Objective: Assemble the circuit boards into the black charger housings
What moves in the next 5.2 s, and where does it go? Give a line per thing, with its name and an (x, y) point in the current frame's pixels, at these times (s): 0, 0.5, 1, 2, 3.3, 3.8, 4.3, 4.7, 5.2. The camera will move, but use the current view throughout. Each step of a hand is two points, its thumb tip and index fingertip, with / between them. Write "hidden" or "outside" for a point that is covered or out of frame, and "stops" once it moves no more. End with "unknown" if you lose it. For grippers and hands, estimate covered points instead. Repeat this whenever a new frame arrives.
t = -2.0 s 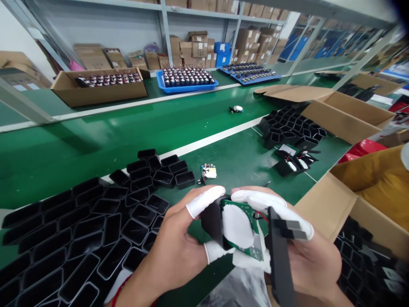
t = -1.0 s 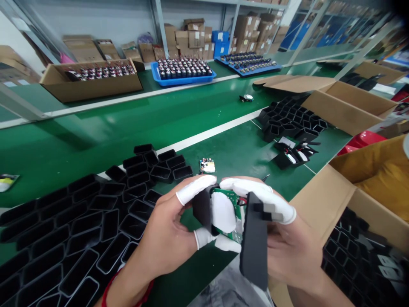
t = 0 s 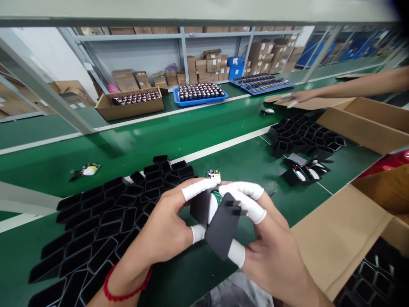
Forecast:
black charger housing: (201, 208) (195, 210) (211, 201) (210, 207) (241, 198) (268, 168) stops
circuit board with plug cover: (215, 205) (210, 208) (210, 203) (213, 194) (247, 196) (258, 182) (267, 171) (273, 163) (273, 163)
circuit board with plug cover: (90, 170) (90, 170) (90, 170) (90, 170) (90, 170) (90, 170) (178, 137) (203, 128) (261, 148)
left hand: (208, 225)/(220, 186) (220, 221)/(221, 185) (223, 218)/(214, 181) (217, 213)/(208, 183) (212, 213)/(214, 196) unknown
right hand: (218, 236)/(222, 191) (207, 220)/(215, 182) (225, 210)/(216, 180) (227, 198)/(215, 200) (247, 202)/(244, 189) unknown

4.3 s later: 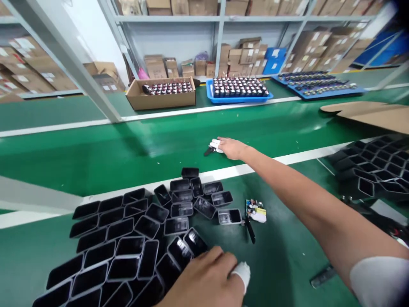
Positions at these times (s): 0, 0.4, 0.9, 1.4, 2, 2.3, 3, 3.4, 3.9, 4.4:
circuit board with plug cover: (350, 224) (357, 211) stops
black charger housing: (229, 217) (234, 216) (240, 215) outside outside outside outside outside outside outside
circuit board with plug cover: (217, 146) (264, 146) hidden hidden hidden hidden hidden hidden hidden hidden
left hand: (239, 302)/(248, 292) (244, 239)/(248, 226) (235, 223)/(241, 230) outside/(316, 296) outside/(346, 299) outside outside outside outside outside
right hand: (215, 152)/(214, 148) (244, 142)/(243, 141) (408, 233)/(341, 201) unknown

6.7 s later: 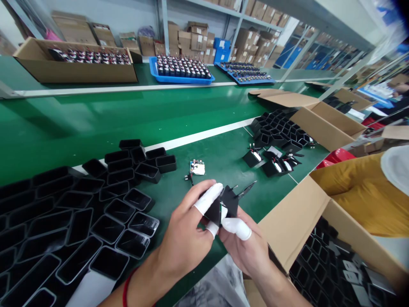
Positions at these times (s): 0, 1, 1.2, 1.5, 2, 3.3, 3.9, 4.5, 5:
black charger housing: (215, 211) (206, 202) (209, 206) (210, 210) (211, 212) (229, 212) (266, 178) (260, 171) (260, 171)
circuit board with plug cover: (224, 211) (210, 202) (213, 207) (216, 211) (217, 212) (241, 213) (268, 174) (265, 170) (265, 170)
circuit board with plug cover: hidden hidden hidden hidden hidden hidden outside outside (26, 138)
black tweezers: (247, 188) (240, 193) (274, 205) (275, 217) (270, 215) (221, 190) stops
left hand: (205, 214)/(218, 187) (220, 213)/(207, 180) (219, 217)/(215, 184) (224, 222)/(223, 192) (224, 224)/(222, 192) (233, 217)/(223, 188) (210, 230)/(203, 203) (156, 239)/(162, 225) unknown
right hand: (222, 221)/(217, 199) (253, 200)/(244, 202) (262, 209)/(256, 204) (265, 221)/(266, 216) (266, 219)/(267, 215) (250, 203)/(221, 201) (258, 175)/(262, 170) (188, 155)/(178, 145) (79, 153)/(73, 149)

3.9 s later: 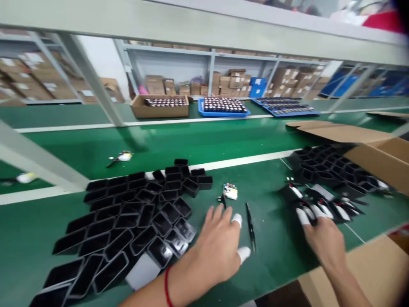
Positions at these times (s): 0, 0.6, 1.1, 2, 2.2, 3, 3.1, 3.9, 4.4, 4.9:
black charger housing: (308, 216) (300, 206) stops
black charger housing: (185, 229) hidden hidden (247, 212) (260, 216) (247, 219) (247, 218) (248, 219) (245, 222) (245, 223)
circuit board with plug cover: (125, 156) (125, 156) (133, 150) (317, 199) (342, 221) (291, 213) (292, 214) (280, 220) (268, 221) (268, 220)
left hand: (241, 250)/(235, 222) (191, 243)/(195, 233) unknown
right hand: (297, 210)/(304, 206) (226, 176)/(218, 166) (148, 162)/(146, 159) (316, 204)/(285, 188) (341, 240)/(318, 194) (309, 242)/(316, 193) (306, 243)/(319, 196) (279, 252)/(304, 202) (264, 259)/(299, 205) (261, 258)/(293, 203)

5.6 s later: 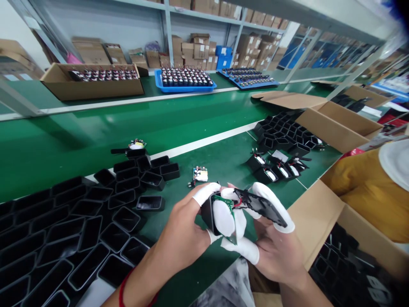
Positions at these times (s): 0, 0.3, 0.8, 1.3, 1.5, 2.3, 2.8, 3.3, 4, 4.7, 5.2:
black charger housing: (210, 214) (210, 214) (211, 214) (217, 217) (218, 209) (266, 185) (263, 183) (260, 182) stops
circuit board with plug cover: (225, 217) (224, 217) (223, 217) (223, 216) (227, 208) (270, 179) (268, 179) stops
black charger housing: (170, 171) (170, 171) (170, 171) (170, 171) (170, 171) (170, 171) (170, 171) (169, 173) (217, 215) (205, 217) (205, 219)
circuit board with plug cover: (137, 145) (137, 145) (137, 145) (137, 145) (137, 145) (137, 145) (137, 145) (180, 105) (272, 238) (222, 218) (220, 220)
left hand: (220, 223)/(230, 191) (220, 223)/(231, 193) (222, 226)/(225, 195) (216, 214)/(224, 188) (220, 215)/(220, 186) (219, 226)/(219, 205) (187, 219)/(189, 219) (160, 183)/(168, 182) (225, 240)/(215, 197) (216, 234)/(219, 193) (214, 237)/(221, 195)
right hand: (225, 248)/(249, 185) (225, 248)/(249, 190) (217, 263)/(245, 180) (221, 209)/(216, 184) (229, 203)/(213, 192) (262, 186)/(263, 180) (211, 135)/(208, 132) (198, 121)/(200, 118) (270, 219)/(251, 201) (227, 243)/(231, 212) (222, 247)/(221, 224)

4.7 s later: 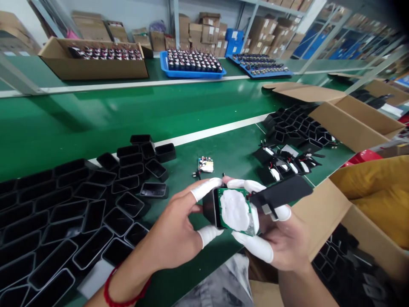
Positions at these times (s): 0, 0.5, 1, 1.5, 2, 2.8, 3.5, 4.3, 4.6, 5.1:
black charger housing: (212, 207) (212, 209) (211, 210) (211, 209) (220, 205) (223, 206) (259, 213) (286, 188) stops
circuit board with plug cover: (236, 210) (234, 212) (233, 213) (233, 212) (232, 209) (235, 209) (274, 201) (293, 187) stops
black charger housing: (153, 190) (153, 190) (153, 190) (153, 190) (153, 190) (153, 190) (153, 190) (153, 190) (155, 192) (184, 190)
circuit board with plug cover: (206, 165) (206, 165) (206, 165) (206, 165) (206, 165) (206, 165) (206, 165) (206, 165) (202, 166) (242, 175)
left hand: (224, 225)/(230, 183) (221, 228)/(233, 186) (223, 231)/(235, 189) (219, 226)/(231, 187) (223, 222)/(228, 184) (220, 219)/(225, 184) (250, 230)/(247, 195) (153, 247)/(174, 229) (148, 204)/(158, 203) (184, 212)/(191, 213)
right hand: (235, 235)/(244, 204) (231, 239)/(234, 216) (233, 235)/(234, 225) (225, 236)/(227, 201) (222, 218)/(227, 183) (229, 203)/(220, 190) (274, 212)/(259, 205) (299, 185)/(308, 180) (216, 171)/(199, 170) (249, 180)/(227, 161)

